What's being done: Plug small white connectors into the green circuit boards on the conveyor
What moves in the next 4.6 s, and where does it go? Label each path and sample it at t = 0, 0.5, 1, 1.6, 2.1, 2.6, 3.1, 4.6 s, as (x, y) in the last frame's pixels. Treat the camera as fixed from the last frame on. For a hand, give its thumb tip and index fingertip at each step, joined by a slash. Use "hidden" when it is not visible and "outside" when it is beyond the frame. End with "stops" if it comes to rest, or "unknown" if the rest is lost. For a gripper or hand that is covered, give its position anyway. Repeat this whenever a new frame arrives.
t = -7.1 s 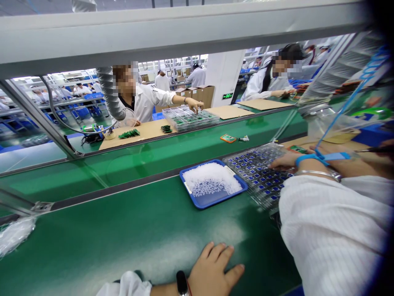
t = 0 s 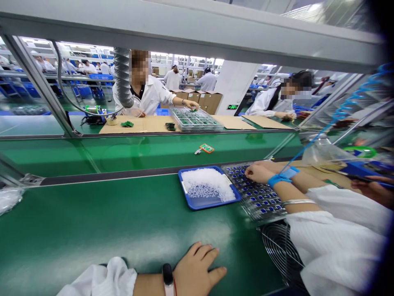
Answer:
green circuit board in orange housing: (207, 149) (207, 149) (207, 149) (207, 149) (207, 149) (207, 149) (207, 149) (155, 176)
left hand: outside/(227, 270) outside/(227, 270) (222, 287)/(227, 270) (222, 285)/(225, 271) (222, 290)/(227, 272) (221, 288)/(227, 271) (201, 236)/(201, 233) (148, 171)/(148, 168)

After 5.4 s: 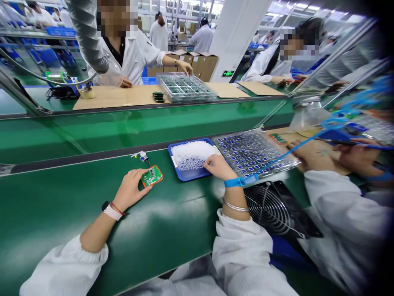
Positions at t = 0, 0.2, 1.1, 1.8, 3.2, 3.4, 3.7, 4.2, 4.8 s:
green circuit board in orange housing: (151, 177) (153, 178) (130, 193) (121, 196) (139, 188) (138, 190) (129, 194) (128, 196) (135, 194)
left hand: (151, 186)/(150, 171) (152, 188)/(151, 173) (150, 194)/(151, 178) (151, 179)/(152, 182) stops
right hand: (205, 164)/(205, 168) (206, 165)/(206, 168) (201, 162)/(202, 166) (154, 179)/(155, 182) unknown

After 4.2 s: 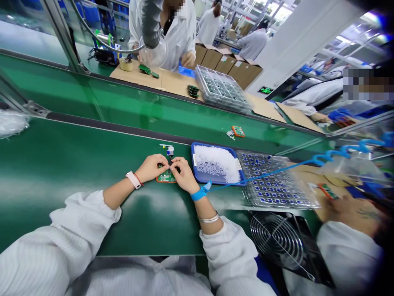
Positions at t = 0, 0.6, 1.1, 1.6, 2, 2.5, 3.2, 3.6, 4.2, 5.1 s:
green circuit board in orange housing: (166, 176) (168, 176) (177, 168) (168, 105) (165, 107) (144, 109) stops
green circuit board in orange housing: (238, 132) (238, 132) (238, 132) (238, 132) (238, 132) (238, 132) (205, 113) (211, 118) (186, 167) (164, 173)
left hand: (169, 166)/(169, 169) (168, 166)/(168, 170) (171, 174)/(171, 155) (162, 117)/(156, 103) (164, 114)/(161, 110) (203, 127)/(201, 122) (178, 122)/(173, 114) (175, 126)/(167, 116) (163, 174)/(163, 159) (165, 167)/(165, 169)
right hand: (171, 167)/(171, 170) (173, 167)/(173, 171) (187, 159)/(180, 161) (186, 157)/(179, 160) (183, 157)/(178, 163) (184, 158)/(180, 163) (191, 158)/(187, 159) (227, 170)/(225, 173) (222, 173)/(221, 179) (168, 167)/(168, 171)

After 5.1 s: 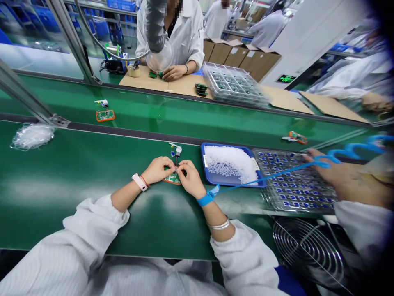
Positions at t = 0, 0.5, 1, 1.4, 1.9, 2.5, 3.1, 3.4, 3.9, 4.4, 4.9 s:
green circuit board in orange housing: (173, 178) (172, 179) (177, 175) (179, 174) (175, 176) (176, 179) (190, 180) (200, 179) (205, 117) (186, 122) (160, 115)
left hand: (175, 170)/(175, 172) (174, 168)/(174, 171) (174, 169)/(173, 166) (174, 170)/(174, 166) (175, 169)/(176, 161) (176, 169)/(176, 171) (177, 172)/(176, 167) (178, 180)/(179, 162) (182, 126)/(177, 111) (172, 126)/(171, 117) (186, 132)/(184, 114)
right hand: (178, 170)/(178, 174) (179, 170)/(178, 174) (233, 168)/(231, 171) (234, 174)/(232, 178) (224, 166)/(223, 170) (179, 169)/(178, 173) (179, 168)/(179, 172) (189, 164)/(189, 168) (198, 162)/(197, 164) (194, 164)/(194, 166) (192, 164)/(191, 166)

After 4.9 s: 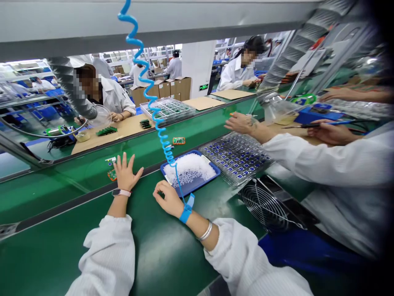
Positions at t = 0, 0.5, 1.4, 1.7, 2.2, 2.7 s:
left hand: (142, 168)/(133, 156) (144, 172)/(135, 166) (138, 168)/(135, 172) (139, 168)/(137, 174) stops
right hand: (156, 194)/(155, 196) (154, 196)/(155, 199) (154, 198)/(154, 202) (153, 200)/(154, 204) (151, 202)/(153, 206) (151, 203)/(154, 207)

